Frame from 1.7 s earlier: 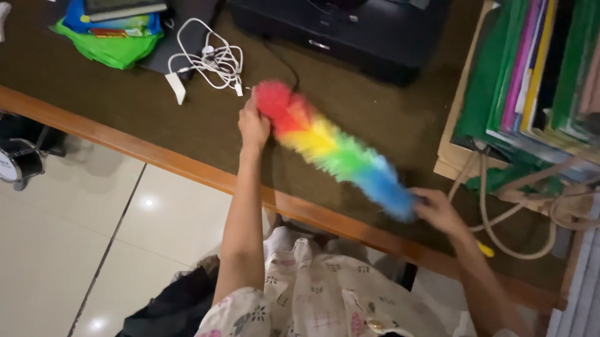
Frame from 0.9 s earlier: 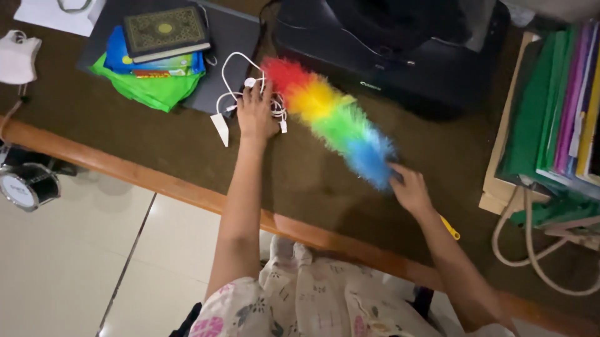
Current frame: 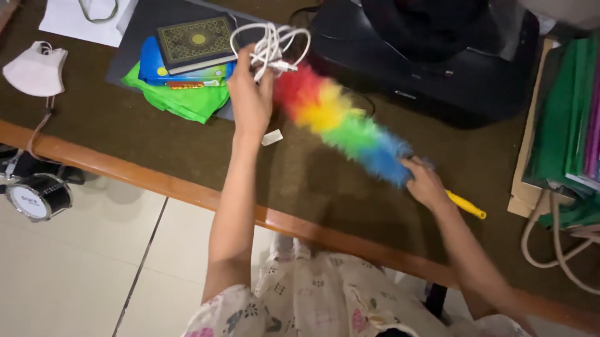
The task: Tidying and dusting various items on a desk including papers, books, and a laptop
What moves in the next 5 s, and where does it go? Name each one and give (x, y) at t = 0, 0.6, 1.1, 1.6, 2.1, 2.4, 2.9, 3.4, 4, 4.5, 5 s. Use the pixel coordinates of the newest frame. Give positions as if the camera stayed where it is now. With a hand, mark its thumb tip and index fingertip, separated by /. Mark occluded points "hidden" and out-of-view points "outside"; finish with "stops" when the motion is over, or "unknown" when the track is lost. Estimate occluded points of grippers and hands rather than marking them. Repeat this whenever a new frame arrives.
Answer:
tangled white cable: (270, 47) (252, 62) (230, 89) (312, 97) (443, 114) (515, 135) outside (582, 5) (516, 33) (550, 26) (550, 26)
small white adapter: (272, 138) (272, 138) (275, 127) (329, 96) (462, 105) (548, 119) hidden hidden hidden hidden hidden
left hand: (266, 69)/(261, 49) (245, 77)/(246, 67) (219, 92)/(223, 88) (312, 98)/(310, 87) (439, 112)/(445, 110) (526, 114)/(523, 87) (593, 73)/(581, 55) (544, 55)/(539, 48) (547, 55)/(546, 48) (534, 64)/(535, 56) (467, 68)/(465, 57)
right hand: (413, 179)/(398, 159) (303, 161)/(290, 146) (276, 138)/(272, 137) (320, 112)/(336, 72) (437, 114)/(466, 76) (506, 126)/(513, 108) outside outside (526, 30)/(547, 13) (575, 28)/(589, 12) (532, 31)/(538, 13)

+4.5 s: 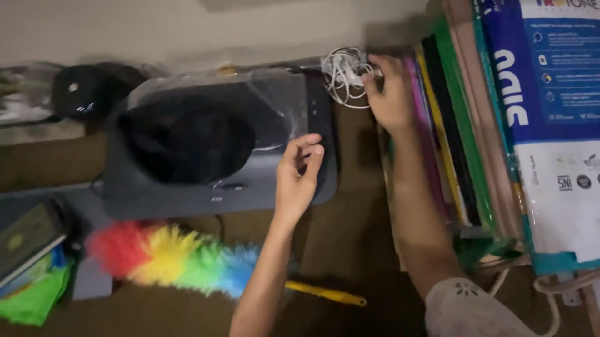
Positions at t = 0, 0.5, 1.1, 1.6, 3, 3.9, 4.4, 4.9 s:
folded bright green bag: (37, 301) (37, 301) (37, 301) (42, 294) outside (299, 199) (408, 153) (371, 138)
left hand: (318, 151)/(318, 140) (223, 209)/(219, 195) (50, 295)/(42, 285) (66, 285)/(62, 290) outside (270, 225)/(263, 202) (383, 224)/(371, 184) (381, 216)/(371, 181)
right hand: (368, 76)/(370, 58) (259, 154)/(255, 135) (74, 275)/(56, 266) (37, 304)/(23, 303) (4, 319)/(14, 293) (311, 217)/(322, 197) (419, 167)/(432, 151) (380, 148)/(395, 137)

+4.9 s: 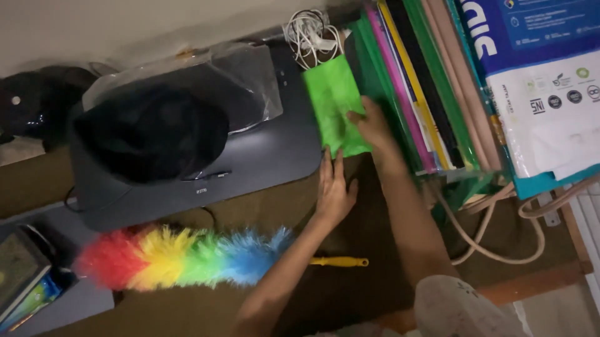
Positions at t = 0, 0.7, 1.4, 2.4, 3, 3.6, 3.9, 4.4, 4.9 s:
folded bright green bag: (337, 106) (333, 108) (344, 145) stops
blue Carex wipes pack: (30, 301) (30, 301) (30, 301) (30, 301) (26, 300) (31, 296) (35, 309) (35, 336) (54, 320)
left hand: (356, 182)/(341, 149) (353, 183)/(339, 151) (266, 232)/(254, 205) (21, 332)/outside (9, 315)/outside (4, 323)/outside outside outside outside
right hand: (347, 115)/(361, 101) (350, 133)/(347, 114) (248, 168)/(242, 151) (60, 304)/(47, 292) (52, 301)/(37, 277) (65, 290)/(62, 265) (70, 308)/(66, 285) (86, 320)/(72, 304) (113, 291)/(107, 269)

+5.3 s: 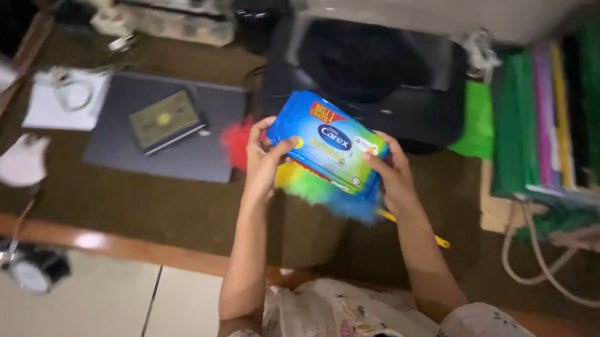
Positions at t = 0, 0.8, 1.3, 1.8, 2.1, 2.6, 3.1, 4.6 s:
blue Carex wipes pack: (328, 144) (524, 123) (486, 109) stops
dark book with gold pattern: (165, 121) (165, 121) (165, 121) (165, 121) (165, 121) (165, 121) (165, 121) (176, 128)
left hand: (295, 138)/(274, 119) (495, 161)/(500, 132) (485, 155)/(492, 131) (490, 154)/(493, 127) (484, 156)/(485, 130) (375, 147)/(368, 118) (213, 146)/(193, 128) (162, 144)/(152, 140)
right hand: (360, 155)/(373, 132) (528, 149)/(548, 158) (480, 136)/(498, 140) (471, 144)/(495, 139) (489, 137)/(520, 127) (407, 119)/(424, 103) (261, 121)/(265, 102) (213, 130)/(225, 110)

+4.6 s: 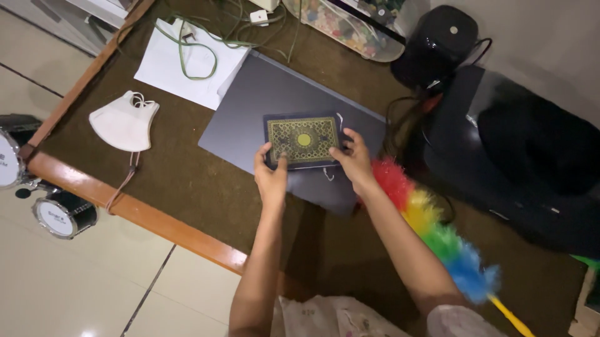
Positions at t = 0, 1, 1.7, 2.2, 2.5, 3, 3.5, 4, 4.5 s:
dark book with gold pattern: (303, 140) (446, 203) outside outside outside outside outside stops
left hand: (283, 153)/(268, 143) (421, 194)/(400, 164) outside/(573, 213) outside outside outside outside (585, 267)/(580, 235) (514, 234)/(508, 201)
right hand: (332, 150)/(347, 130) (476, 227)/(465, 221) outside outside (598, 252)/(578, 252) (575, 246)/(561, 249) (597, 266)/(593, 263) (588, 256)/(599, 249) (531, 214)/(566, 189)

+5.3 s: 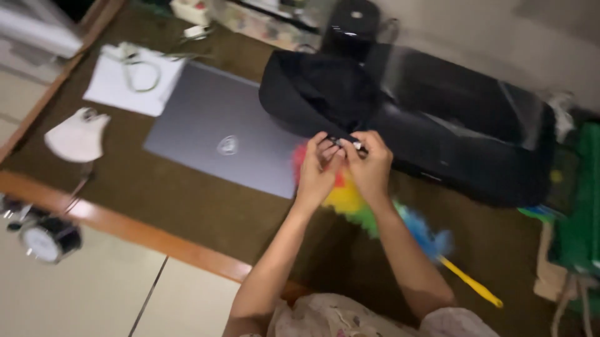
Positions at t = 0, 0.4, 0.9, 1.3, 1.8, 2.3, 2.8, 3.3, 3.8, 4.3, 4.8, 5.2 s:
rainbow feather duster: (369, 217) (369, 217) (369, 217) (369, 217) (369, 217) (384, 208) (418, 221) (550, 143) (417, 140) (593, 167) outside (559, 185)
black cap: (321, 94) (241, 122) (234, 123) stops
plastic-covered printer lid: (461, 98) (461, 98) (461, 98) (461, 98) (461, 98) (461, 98) (461, 98) (461, 98) (461, 98) (438, 86) (457, 70) (455, 58)
left hand: (343, 153)/(326, 133) (266, 159)/(254, 152) (242, 171)/(234, 167) (220, 182)/(213, 177) (261, 181)/(251, 173) (369, 184)/(361, 171) (460, 174)/(462, 163) (459, 164)/(455, 150) (408, 144)/(404, 132) (450, 136)/(458, 120) (479, 82)/(480, 79) (489, 65)/(488, 67)
right hand: (342, 140)/(351, 138) (267, 157)/(268, 152) (244, 174)/(241, 150) (235, 185)/(229, 159) (288, 186)/(282, 175) (402, 243)/(412, 218) (471, 264)/(478, 241) (543, 212)/(549, 201) (440, 205)/(434, 187) (592, 248)/(598, 237) outside (557, 259)/(558, 242)

